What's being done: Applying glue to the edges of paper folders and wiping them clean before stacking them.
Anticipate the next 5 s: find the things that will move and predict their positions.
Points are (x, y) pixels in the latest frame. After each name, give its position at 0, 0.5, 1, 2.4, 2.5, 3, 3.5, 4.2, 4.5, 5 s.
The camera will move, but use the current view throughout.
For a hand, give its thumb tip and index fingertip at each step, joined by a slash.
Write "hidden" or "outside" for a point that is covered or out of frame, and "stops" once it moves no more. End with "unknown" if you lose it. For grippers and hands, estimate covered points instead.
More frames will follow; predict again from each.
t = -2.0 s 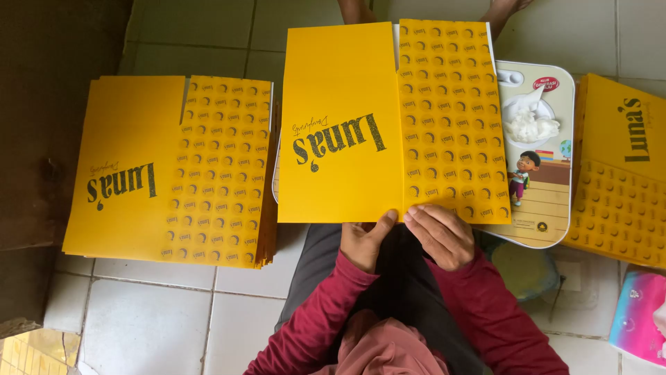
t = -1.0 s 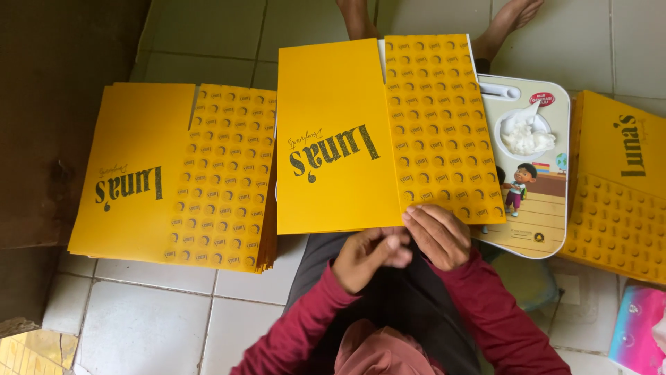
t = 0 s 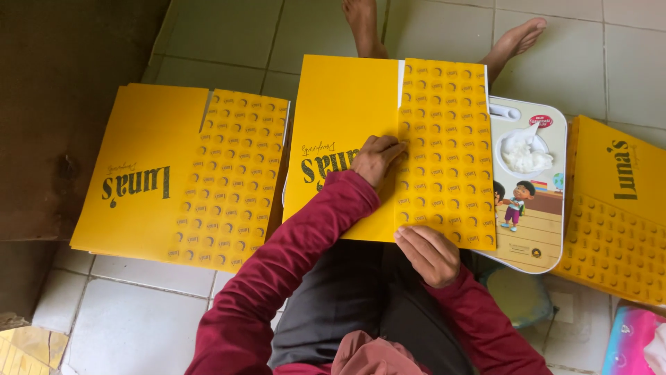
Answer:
left hand: (400, 153)/(405, 146) (394, 138)/(396, 126) (395, 136)/(399, 122) (407, 183)/(408, 139) stops
right hand: (405, 241)/(390, 236) (404, 242)/(389, 238) (405, 241)/(392, 239) (398, 244)/(395, 239) (399, 244)/(395, 239) (454, 129)/(451, 102) (468, 63)/(464, 51) (486, 62)/(486, 44) (484, 70)/(485, 79) (482, 72)/(487, 83)

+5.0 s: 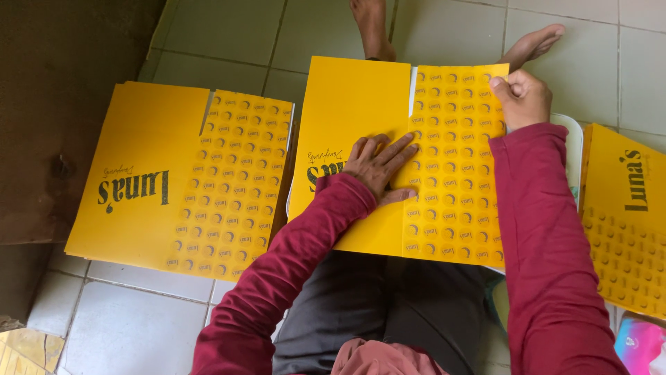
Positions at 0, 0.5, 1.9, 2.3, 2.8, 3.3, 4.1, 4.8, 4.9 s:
crumpled white tissue: (547, 174) (547, 174) (547, 174) (547, 174) (575, 168) (410, 246) (412, 212) (408, 191) (408, 180)
left hand: (415, 195)/(415, 146) (414, 194)/(416, 147) (410, 209)/(417, 149) (413, 211)/(415, 150) (416, 212)/(416, 147) (414, 211)/(415, 150) (410, 190)/(417, 152) (407, 164)/(415, 150) (404, 160)/(413, 149)
right hand: (494, 78)/(499, 90) (491, 82)/(499, 86) (410, 255)/(408, 238) (515, 193)/(528, 176) (585, 173)/(597, 153) (407, 263)/(396, 255) (416, 219)/(403, 214) (419, 207)/(401, 203) (419, 195)/(403, 191)

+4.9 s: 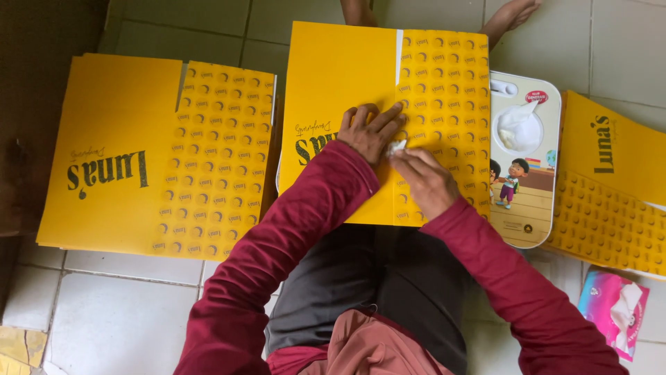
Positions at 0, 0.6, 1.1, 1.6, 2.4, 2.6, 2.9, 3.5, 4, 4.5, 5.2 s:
crumpled white tissue: (398, 149) (400, 105) (401, 69) (466, 38) (488, 44) (488, 45) (490, 46) (491, 49) (396, 132) (395, 99) (395, 103)
left hand: (391, 131)/(399, 119) (398, 150)/(393, 91) (399, 151)/(386, 96) (399, 153)/(395, 96) (398, 154)/(393, 95) (395, 155)/(392, 95) (397, 156)/(393, 96) (393, 140)/(398, 92) (380, 107)/(394, 93) (378, 109)/(394, 92) (379, 113)/(393, 95)
right hand: (407, 165)/(391, 162) (401, 122)/(391, 121) (411, 80)/(395, 80) (478, 35)/(459, 21) (467, 41)/(472, 47) (475, 39)/(484, 52) (478, 39)/(494, 54) (475, 45)/(485, 57) (392, 148)/(390, 133) (408, 109)/(392, 103) (403, 116)/(392, 107)

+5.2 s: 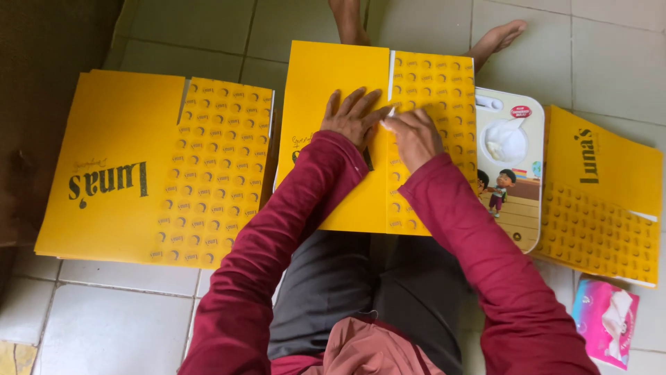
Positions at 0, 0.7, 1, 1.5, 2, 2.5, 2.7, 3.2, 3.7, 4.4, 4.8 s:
crumpled white tissue: (388, 119) (391, 96) (391, 135) (394, 93) (384, 206) (386, 154) (385, 219) (388, 189) (390, 130) (388, 123) (387, 159)
left hand: (373, 129)/(386, 111) (371, 127)/(385, 106) (370, 130)/(386, 107) (368, 131)/(385, 101) (389, 134)/(390, 108) (387, 128)/(390, 108) (390, 132)/(388, 106) (391, 131)/(388, 104) (386, 130)/(388, 105) (381, 128)/(381, 100) (379, 128)/(379, 103)
right hand: (397, 131)/(386, 123) (395, 113)/(389, 107) (404, 152)/(390, 147) (400, 115)/(391, 103) (396, 216)/(385, 207) (402, 171)/(381, 160) (403, 235)/(385, 220) (403, 204)/(387, 193) (406, 157)/(389, 135) (404, 153)/(386, 130) (399, 189)/(386, 166)

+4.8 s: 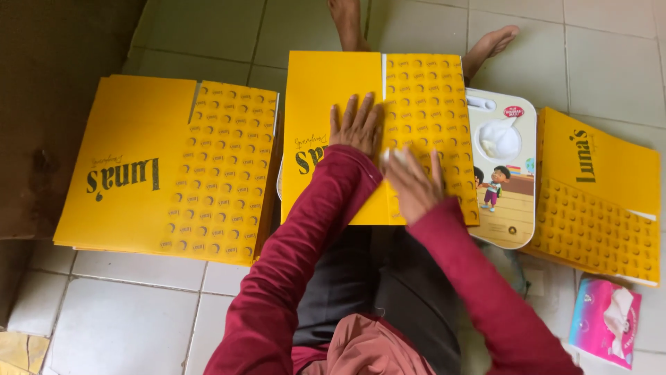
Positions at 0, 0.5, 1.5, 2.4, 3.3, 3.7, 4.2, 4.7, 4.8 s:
crumpled white tissue: (387, 158) (388, 122) (385, 93) (378, 89) (376, 85) (406, 205) (373, 87) (393, 177) (377, 119)
left hand: (380, 129)/(380, 106) (379, 206)/(376, 169) (393, 226)/(381, 176) (394, 220)/(382, 174) stops
right hand: (399, 187)/(386, 165) (403, 145)/(383, 124) (397, 116)/(378, 94) (395, 111)/(370, 90) (386, 111)/(368, 85) (417, 219)/(399, 206) (385, 114)/(367, 88) (409, 187)/(390, 177) (394, 139)/(374, 118)

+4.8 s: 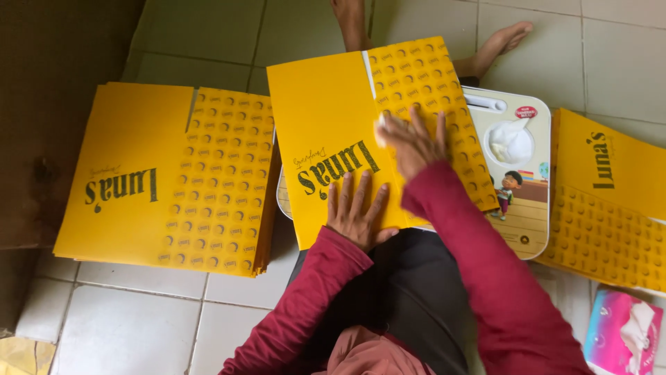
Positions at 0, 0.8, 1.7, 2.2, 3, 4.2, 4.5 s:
crumpled white tissue: (384, 128) (404, 183) (398, 172) (404, 200) (385, 128) (414, 220) (378, 91)
right hand: (402, 148)/(380, 127) (415, 195)/(397, 183) (410, 191)/(392, 171) (420, 216)/(398, 194) (401, 152)/(378, 127) (430, 232)/(405, 217) (402, 120)/(372, 93)

